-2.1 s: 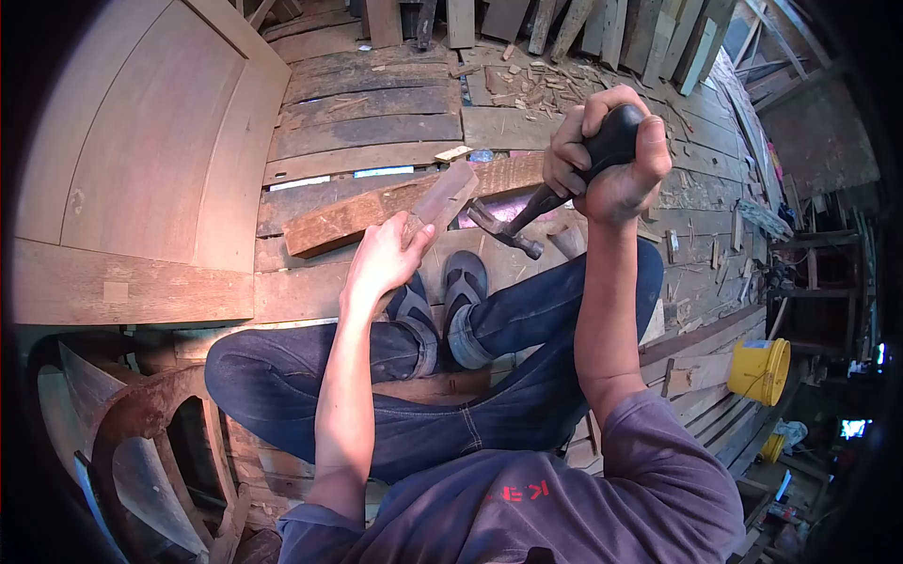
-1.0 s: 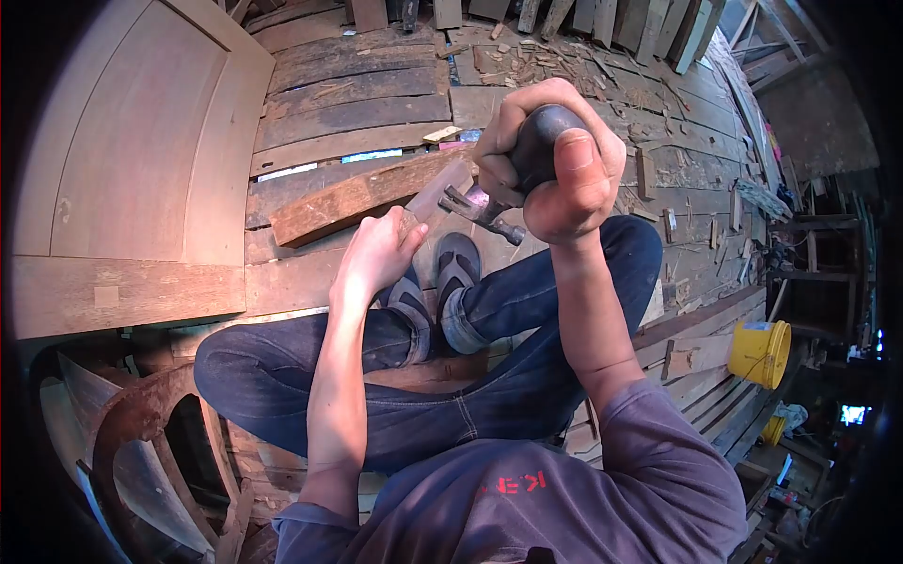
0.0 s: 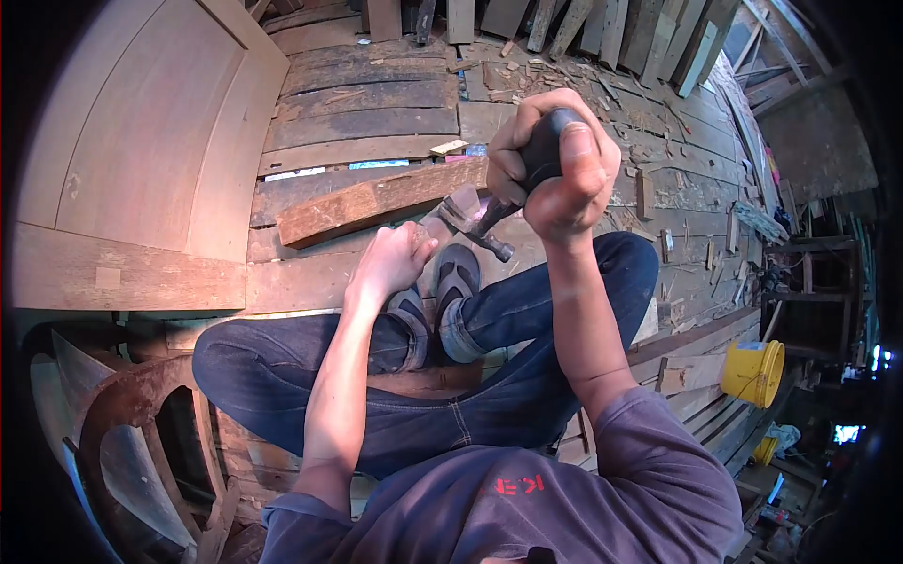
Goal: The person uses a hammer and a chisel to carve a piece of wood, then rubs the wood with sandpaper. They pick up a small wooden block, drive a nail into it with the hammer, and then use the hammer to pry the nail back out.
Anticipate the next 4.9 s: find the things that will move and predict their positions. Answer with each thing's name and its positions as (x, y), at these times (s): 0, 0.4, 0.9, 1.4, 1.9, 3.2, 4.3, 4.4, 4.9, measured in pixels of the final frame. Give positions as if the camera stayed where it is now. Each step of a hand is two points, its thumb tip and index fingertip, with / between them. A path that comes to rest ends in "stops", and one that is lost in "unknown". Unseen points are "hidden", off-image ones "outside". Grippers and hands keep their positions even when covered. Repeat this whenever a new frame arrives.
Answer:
black-handled claw hammer: (506, 203) (547, 192) (534, 204) (499, 224) (481, 224) (494, 210) (509, 210) (507, 213) (530, 198)
small flat wooden block: (436, 227) (429, 205) (442, 209) (436, 218) (424, 217) (426, 226) (425, 215) (426, 217) (444, 220)
left hand: (436, 240)/(412, 243) (425, 225)/(403, 233) (438, 229)/(411, 225) (433, 236)/(407, 229) (423, 237)/(400, 236) (429, 241)/(408, 241) (423, 237)/(398, 239) (427, 240)/(400, 241) (442, 241)/(421, 235)
right hand: (570, 120)/(519, 126) (661, 119)/(596, 127) (585, 106)/(542, 126) (500, 148)/(484, 157) (491, 159)/(473, 167) (538, 111)/(503, 132) (570, 96)/(528, 127) (561, 94)/(523, 127) (600, 69)/(561, 99)

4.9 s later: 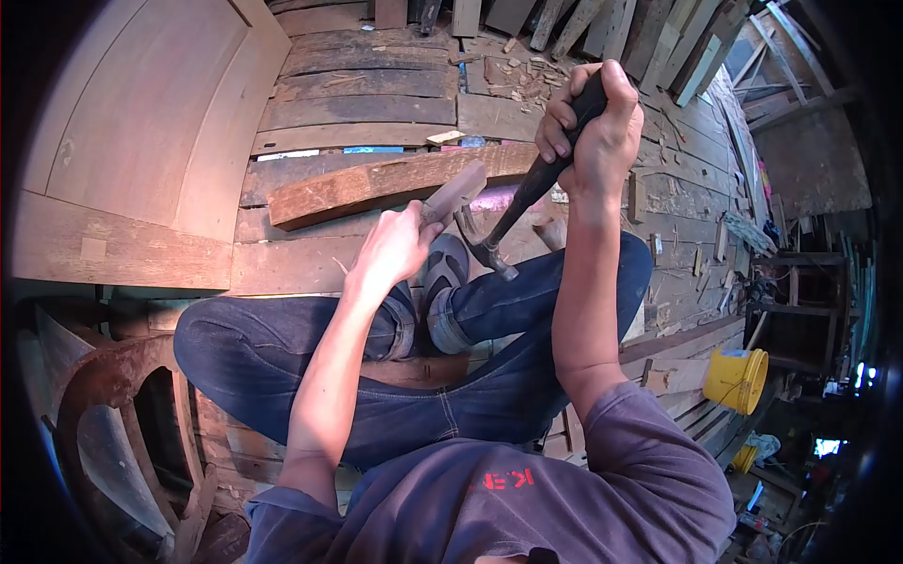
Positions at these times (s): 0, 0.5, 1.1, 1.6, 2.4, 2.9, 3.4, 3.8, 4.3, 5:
black-handled claw hammer: (538, 180) (556, 177) (576, 182) (572, 176) (558, 177) (562, 175) (567, 181) (551, 183) (508, 195) (566, 176)
small flat wooden block: (442, 204) (455, 205) (460, 200) (452, 198) (442, 205) (444, 206) (447, 210) (443, 207) (435, 208) (444, 205)
right hand: (616, 62)/(575, 87) (640, 68)/(602, 86) (685, 92)/(651, 99) (681, 89)/(640, 95) (654, 80)/(603, 94) (658, 78)/(609, 93) (667, 84)/(613, 93) (636, 79)/(584, 94) (546, 93)/(506, 111) (659, 81)/(617, 93)

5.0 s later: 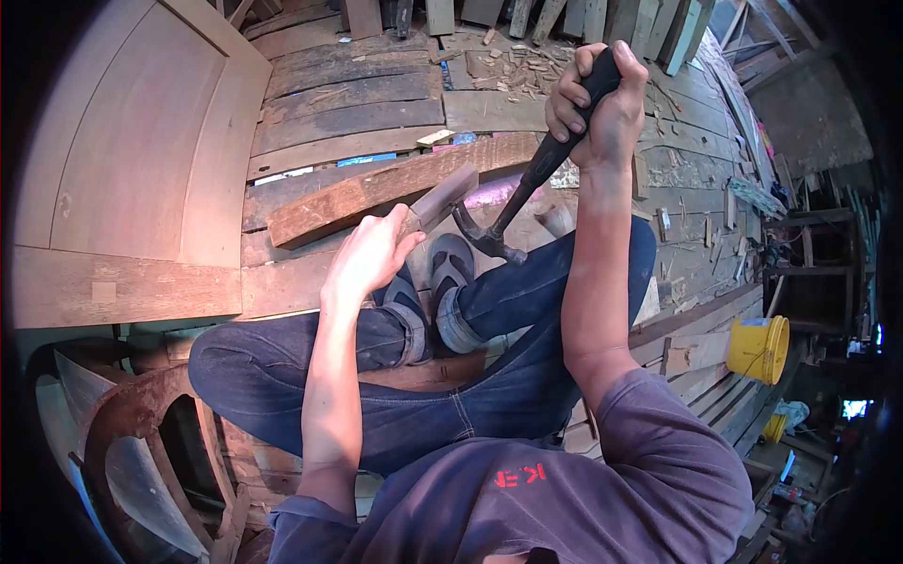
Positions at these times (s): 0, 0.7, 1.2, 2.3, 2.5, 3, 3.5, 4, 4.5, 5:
black-handled claw hammer: (543, 162) (535, 167) (539, 167) (514, 177) (510, 176) (508, 179) (505, 186) (442, 199) (440, 217) (431, 215)
small flat wooden block: (432, 207) (438, 215) (441, 214) (426, 220) (428, 217) (426, 217) (427, 217) (408, 219) (414, 222) (413, 210)
left hand: (421, 235)/(402, 223) (424, 241)/(405, 227) (426, 242)/(410, 225) (424, 244)/(406, 234) (423, 241)/(404, 232) (422, 238)/(400, 233) (422, 240)/(401, 235) (412, 235)/(388, 239) (414, 242)/(394, 242) (410, 233)/(390, 228)
right hand: (625, 48)/(583, 67) (590, 42)/(551, 75) (598, 43)/(557, 74) (555, 55)/(514, 86) (549, 49)/(511, 87) (542, 57)/(505, 103) (523, 68)/(493, 109) (398, 165)/(405, 171) (403, 141)/(399, 158) (394, 145)/(397, 163)

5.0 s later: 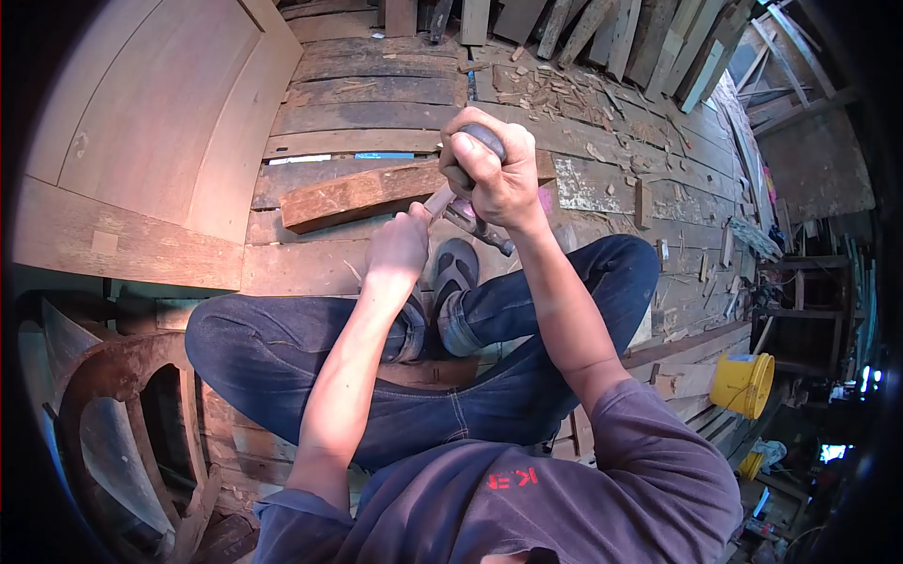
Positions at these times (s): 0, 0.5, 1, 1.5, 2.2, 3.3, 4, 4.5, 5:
black-handled claw hammer: (476, 207) (510, 188) (520, 192) (497, 203) (489, 211) (519, 193) (507, 201) (515, 191) (516, 197)
small flat wooden block: (436, 207) (429, 199) (422, 198) (430, 209) (424, 228) (442, 220) (444, 213) (446, 213) (437, 219)
left hand: (430, 230)/(411, 222) (427, 219)/(410, 213) (419, 219)/(399, 210) (424, 231)/(406, 225) (430, 241)/(419, 246) (442, 234)/(425, 234) (441, 230)/(423, 225) (441, 232)/(424, 225) (438, 236)/(418, 232)
right hand: (453, 136)/(449, 154) (554, 123)/(523, 142) (523, 106)/(501, 138) (493, 129)/(475, 149) (463, 165)/(464, 184) (529, 123)/(507, 147) (497, 117)/(482, 145) (529, 91)/(508, 121) (525, 122)/(496, 140)

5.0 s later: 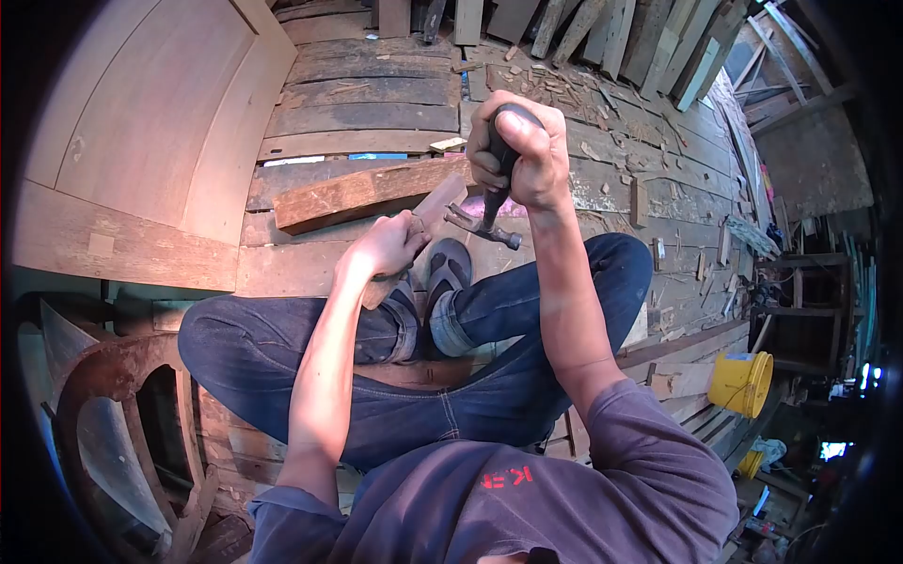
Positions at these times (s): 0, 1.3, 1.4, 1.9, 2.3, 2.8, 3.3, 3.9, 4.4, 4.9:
black-handled claw hammer: (497, 195) (456, 212) (467, 210) (503, 188) (481, 203) (420, 171) (491, 183) (520, 174) (512, 188) (487, 210)
small flat wooden block: (426, 219) (436, 222) (432, 219) (421, 214) (431, 217) (429, 230) (413, 206) (428, 197) (442, 210) (445, 218)
left hand: (427, 235)/(408, 232) (425, 243)/(418, 240) (423, 237)/(411, 234) (424, 231)/(409, 227) (431, 236)/(411, 231) (427, 239)/(415, 232) (416, 223)/(392, 222) (424, 222)/(406, 213) (437, 232)/(422, 228) (433, 234)/(421, 235)
right hand: (503, 118)/(477, 138) (398, 153)/(411, 175) (423, 136)/(429, 165) (539, 99)/(510, 130) (450, 135)/(448, 161) (386, 173)/(397, 185) (525, 96)/(498, 123) (581, 81)/(543, 107) (509, 91)/(500, 132) (438, 119)/(444, 155)

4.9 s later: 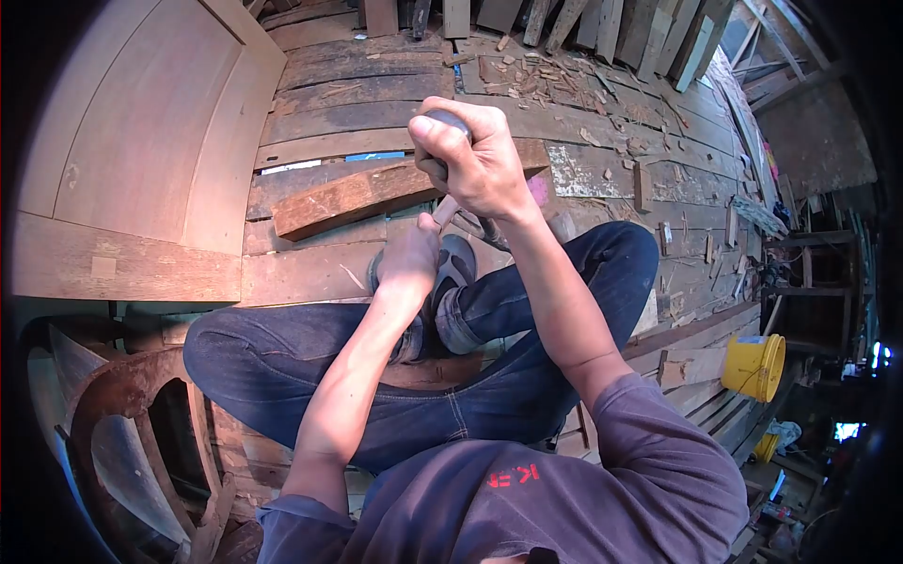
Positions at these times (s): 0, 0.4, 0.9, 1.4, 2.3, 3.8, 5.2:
black-handled claw hammer: (476, 209) (486, 181) (532, 160) (547, 160) (577, 158) (584, 159) (569, 154)
small flat wooden block: (442, 216) (420, 200) (427, 197) (435, 198) (454, 203) (456, 199) (448, 205)
left hand: (430, 233)/(419, 234) (420, 220)/(400, 217) (433, 219)/(413, 220) (440, 218)/(418, 217) (455, 225)/(435, 223) (458, 226)/(437, 217) (452, 229)/(443, 213)
right hand: (416, 118)/(427, 154) (497, 86)/(475, 117) (599, 57)/(566, 84) (620, 55)/(584, 81) (665, 65)/(629, 80) (671, 66)/(631, 80) (648, 71)/(615, 86)

